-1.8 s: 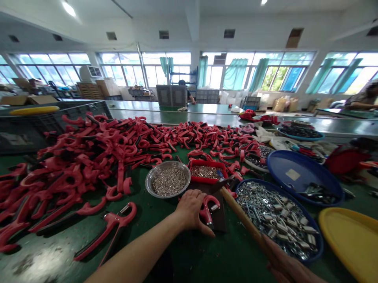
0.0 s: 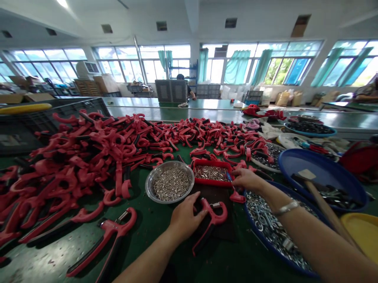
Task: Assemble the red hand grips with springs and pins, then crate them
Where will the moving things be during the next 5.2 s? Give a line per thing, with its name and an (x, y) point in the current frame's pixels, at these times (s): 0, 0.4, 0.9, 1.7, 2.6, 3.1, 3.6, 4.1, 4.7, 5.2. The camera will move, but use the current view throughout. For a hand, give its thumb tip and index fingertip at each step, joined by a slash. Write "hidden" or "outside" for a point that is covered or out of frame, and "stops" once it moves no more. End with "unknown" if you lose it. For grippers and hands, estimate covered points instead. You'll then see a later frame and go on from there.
blue-handled screwdriver: (230, 178) (229, 179) (231, 198) (212, 195) (222, 190) (226, 192) (218, 211) (221, 187) (215, 197) (226, 192)
right hand: (229, 182)/(227, 179) (226, 190)/(225, 185) (220, 202)/(220, 202) (205, 203)/(208, 201) (213, 199)/(215, 198) (214, 199)/(217, 197) (213, 211)/(211, 209) (212, 195)/(216, 194) (207, 208)/(211, 207) (229, 185)/(224, 193)

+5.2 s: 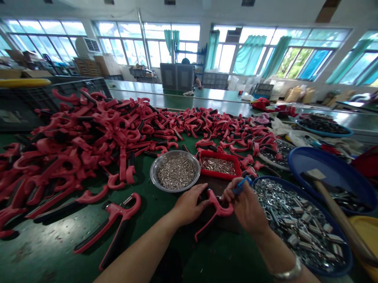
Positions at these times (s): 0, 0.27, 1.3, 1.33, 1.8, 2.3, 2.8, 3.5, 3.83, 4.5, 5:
blue-handled screwdriver: (239, 187) (238, 189) (240, 187) (240, 187) (240, 181) (230, 198) (229, 189) (222, 192) (232, 182) (254, 179) (242, 188)
right hand: (243, 180)/(236, 188) (246, 174)/(237, 189) (244, 177)/(236, 190) (244, 177)/(235, 191) (245, 171)/(237, 186) (232, 192)/(222, 203) (234, 176)/(224, 192) (215, 180)/(215, 195) (229, 168)/(225, 185) (253, 163)/(249, 180) (246, 176)/(237, 192)

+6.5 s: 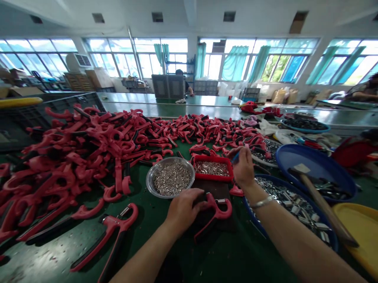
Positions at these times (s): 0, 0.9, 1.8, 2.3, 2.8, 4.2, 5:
blue-handled screwdriver: (237, 157) (240, 171) stops
left hand: (202, 198)/(201, 188) (171, 180)/(171, 179) (202, 196)/(203, 197) (204, 198)/(206, 199) (207, 200)/(209, 200) (177, 177)/(178, 175) (207, 196)/(211, 192)
right hand: (242, 150)/(236, 155) (178, 175)/(179, 171) (230, 198)/(226, 196) (231, 198)/(226, 195) (234, 203)/(223, 197) (218, 204)/(214, 204) (222, 203)/(215, 200)

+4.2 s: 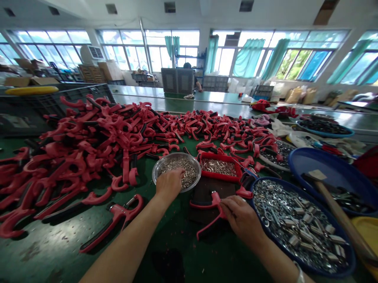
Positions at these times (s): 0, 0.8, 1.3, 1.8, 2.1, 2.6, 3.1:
left hand: (183, 173)/(184, 172) (213, 196)/(218, 192) (210, 199)/(215, 189) (211, 196)/(211, 196) (210, 197)/(210, 198) (209, 197)/(210, 197) (217, 199)/(223, 187)
right hand: (224, 205)/(220, 204) (228, 204)/(221, 200) (231, 210)/(219, 201) (222, 204)/(221, 207) (223, 204)/(222, 206) (219, 203)/(221, 207) (227, 204)/(227, 206)

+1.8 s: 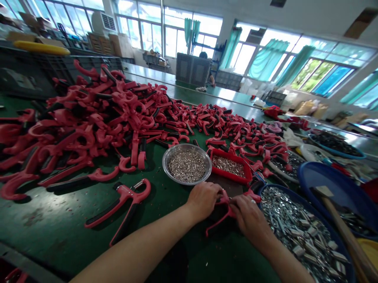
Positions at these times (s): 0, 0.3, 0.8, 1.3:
left hand: (222, 194)/(221, 194) (221, 195)/(220, 195) (220, 195)/(220, 195) (228, 198)/(236, 187)

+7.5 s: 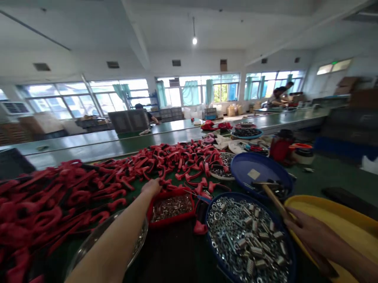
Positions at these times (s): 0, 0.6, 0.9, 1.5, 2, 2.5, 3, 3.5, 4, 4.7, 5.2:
single red and black grip handle: (164, 184) (174, 263) (181, 247) (231, 222) (231, 215) (228, 233) (200, 254) (145, 262) (141, 266) (161, 282) outside
metal coil spring: hidden hidden hidden (280, 235) (280, 234) (266, 244) (228, 266) (166, 281) (160, 266) (168, 256) (190, 258)
left hand: (163, 185)/(162, 180) (160, 277)/(173, 264) (171, 263)/(177, 249) (231, 227)/(229, 224) (232, 223)/(230, 219) (246, 237)/(236, 234) (220, 274)/(211, 257) (159, 280)/(160, 261) outside/(155, 265) (170, 280)/(172, 281) outside

